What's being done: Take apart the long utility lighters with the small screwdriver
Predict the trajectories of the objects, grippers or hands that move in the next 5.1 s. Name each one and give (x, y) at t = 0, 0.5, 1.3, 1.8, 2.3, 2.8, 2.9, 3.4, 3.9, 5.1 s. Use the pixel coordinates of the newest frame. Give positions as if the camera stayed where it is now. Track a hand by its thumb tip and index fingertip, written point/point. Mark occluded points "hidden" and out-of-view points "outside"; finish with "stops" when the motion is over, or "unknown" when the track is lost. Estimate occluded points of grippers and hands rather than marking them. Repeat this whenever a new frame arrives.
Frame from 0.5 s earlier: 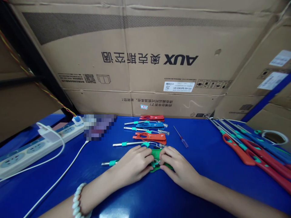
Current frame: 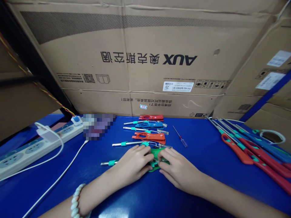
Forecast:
left hand: (150, 167)/(151, 164) (150, 166)/(150, 163) (152, 166)/(154, 163) (151, 166)/(153, 163) (151, 166)/(153, 163) (151, 168)/(152, 165) (150, 168)/(152, 165) (150, 169)/(152, 165) (149, 168)/(152, 165) (152, 170)/(163, 165)
right hand: (161, 169)/(161, 171) (163, 171)/(161, 170) (167, 170)/(160, 166) (165, 153)/(160, 146) (166, 153)/(163, 150) (167, 152)/(165, 151) (167, 152)/(165, 151) (166, 152)/(165, 151) (166, 150)/(164, 152) (169, 151)/(163, 152)

